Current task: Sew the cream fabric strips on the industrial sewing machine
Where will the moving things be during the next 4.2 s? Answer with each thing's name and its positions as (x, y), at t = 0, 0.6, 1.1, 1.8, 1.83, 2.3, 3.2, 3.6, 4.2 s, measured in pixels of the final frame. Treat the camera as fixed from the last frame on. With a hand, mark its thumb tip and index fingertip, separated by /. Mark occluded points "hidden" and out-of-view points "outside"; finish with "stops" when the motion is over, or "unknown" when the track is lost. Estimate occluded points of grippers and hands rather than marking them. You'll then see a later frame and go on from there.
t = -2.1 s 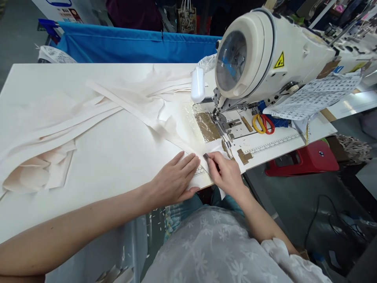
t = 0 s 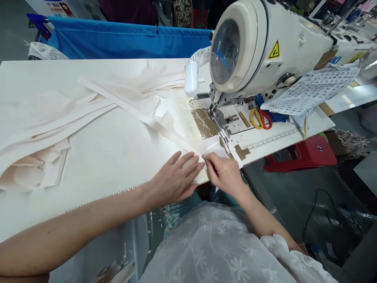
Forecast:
small gray metal scraper: (204, 156) (208, 151) (194, 147) (204, 151) (203, 152) (200, 150) (208, 157) (213, 156) (208, 157)
left hand: (198, 182)/(203, 165) (193, 176)/(193, 155) (195, 180)/(196, 156) (197, 179)/(200, 159) (198, 179)/(201, 159) (199, 179)/(202, 160) (199, 179)/(202, 160) (200, 181)/(204, 161) (205, 185)/(207, 163)
right hand: (209, 162)/(205, 162) (211, 155)/(206, 153) (198, 149)/(194, 149) (209, 154)/(205, 154) (208, 154)/(204, 154) (206, 154)/(202, 154) (212, 159)/(210, 161) (217, 159)/(213, 159) (214, 160)/(210, 161)

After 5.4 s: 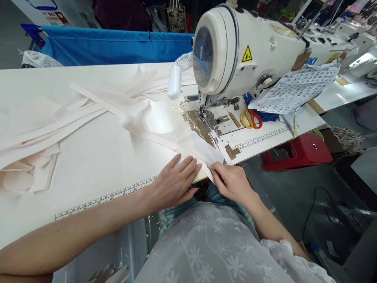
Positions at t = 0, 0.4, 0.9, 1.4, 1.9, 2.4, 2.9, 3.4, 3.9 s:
cream fabric strip: (165, 141) (169, 141) (170, 140) (167, 132) (166, 133) (168, 132) (169, 132) (169, 134) (149, 131)
small gray metal scraper: (209, 167) (207, 163) (214, 169) (205, 155) (211, 164) (209, 160) (215, 165) (211, 163) (184, 144)
left hand: (197, 185)/(201, 166) (199, 188)/(205, 170) (201, 187)/(205, 168) (198, 183)/(201, 162) (199, 183)/(202, 163) (199, 185)/(205, 164) (200, 184)/(205, 165) (199, 184)/(204, 165) (117, 133)/(134, 111)
right hand: (214, 170)/(211, 172) (212, 166)/(209, 167) (217, 170)/(215, 173) (209, 158)/(206, 159) (215, 165)/(213, 167) (213, 162)/(209, 162) (219, 167)/(216, 168) (217, 167)/(213, 169) (191, 146)/(187, 148)

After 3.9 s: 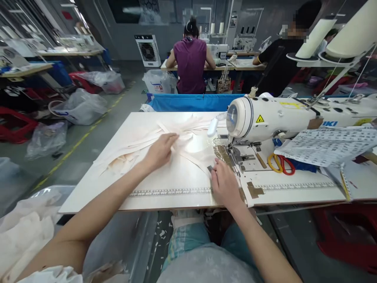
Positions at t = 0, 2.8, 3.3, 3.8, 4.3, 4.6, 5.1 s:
cream fabric strip: (190, 153) (146, 141) stops
cream fabric strip: hidden (188, 170) (230, 187) (229, 193) (228, 186) (231, 186) (234, 188)
small gray metal scraper: (210, 168) hidden hidden (260, 219) (197, 163) (197, 162) (202, 168)
left hand: (171, 151)/(184, 140) (175, 166)/(179, 162) (202, 183)/(204, 174) (200, 190)/(203, 175) stops

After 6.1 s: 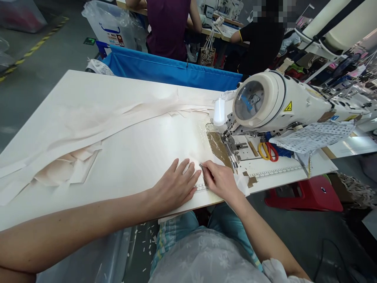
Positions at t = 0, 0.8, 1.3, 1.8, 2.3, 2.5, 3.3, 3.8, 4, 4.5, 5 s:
cream fabric strip: (239, 182) (226, 169) (218, 172) (217, 171) (217, 171) (213, 164) (212, 164) (215, 168) (214, 168) (213, 168) (209, 158)
small gray metal scraper: (201, 165) (207, 171) (221, 180) (215, 178) (220, 184) (213, 174) (212, 173) (220, 179) (219, 180) (219, 183) (213, 173)
left hand: (197, 186)/(199, 171) (200, 190)/(206, 177) (202, 191)/(207, 178) (202, 195)/(210, 182) (202, 187)/(206, 175) (203, 188)/(208, 176) (205, 193)/(210, 179) (206, 196)/(211, 181) (206, 200)/(214, 185) (207, 199)/(214, 185) (203, 187)/(208, 174)
right hand: (205, 168)/(202, 170) (211, 173)/(207, 174) (225, 184)/(222, 185) (218, 181)/(213, 180) (225, 190)/(221, 192) (218, 181)/(214, 182) (217, 178)/(213, 180) (225, 183)/(220, 182) (224, 184)/(218, 183) (225, 189)/(220, 192) (217, 178)/(214, 180)

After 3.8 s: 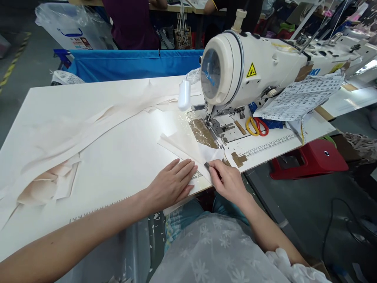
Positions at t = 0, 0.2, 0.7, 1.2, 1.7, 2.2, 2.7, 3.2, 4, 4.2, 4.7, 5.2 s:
cream fabric strip: (199, 156) (199, 156) (198, 156) (192, 147) (192, 147) (194, 150) (192, 151) (191, 151) (176, 144) (176, 144) (177, 146) (177, 147)
small gray metal scraper: (207, 165) (206, 167) (207, 169) (199, 161) (198, 160) (211, 169) (204, 167) (212, 177) (196, 159) (197, 160) (206, 167) (206, 171)
left hand: (194, 184)/(198, 169) (195, 188)/(201, 173) (195, 187)/(201, 173) (189, 177)/(193, 163) (192, 182)/(197, 167) (193, 180)/(197, 167) (194, 189)/(200, 173) (194, 186)/(199, 173) (193, 185)/(198, 170) (193, 185)/(198, 170) (194, 186)/(199, 171) (195, 189)/(202, 174)
right hand: (211, 168)/(208, 168) (210, 169)/(206, 169) (212, 174)/(210, 177) (203, 165)/(202, 167) (202, 162)/(200, 162) (214, 172)/(211, 174) (207, 170)/(204, 170) (216, 179)/(212, 181) (200, 162)/(197, 161) (201, 165)/(198, 165) (210, 171)/(206, 170) (210, 176)/(207, 177)

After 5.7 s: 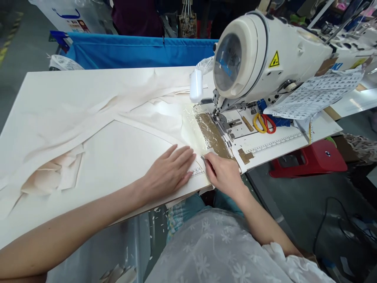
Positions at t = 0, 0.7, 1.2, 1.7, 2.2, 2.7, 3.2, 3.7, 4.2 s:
cream fabric strip: (173, 136) (174, 137) (170, 133) (169, 134) (167, 134) (164, 133) stops
small gray metal scraper: (203, 157) (203, 159) (221, 158) (198, 153) (211, 161) (197, 153) (206, 162) (202, 159) (210, 165)
left hand: (192, 171)/(195, 157) (198, 181)/(200, 164) (193, 175)/(195, 157) (196, 185)/(197, 160) (195, 177)/(194, 157) (195, 190)/(197, 161) (195, 188)/(197, 161) (195, 194)/(201, 168) (197, 192)/(199, 164)
right hand: (207, 161)/(204, 162) (208, 163)/(205, 165) (223, 164)/(220, 160) (202, 156)/(199, 155) (215, 166)/(213, 166) (201, 156)/(198, 155) (211, 164)/(208, 167) (206, 162)/(202, 162) (215, 167)/(211, 168)

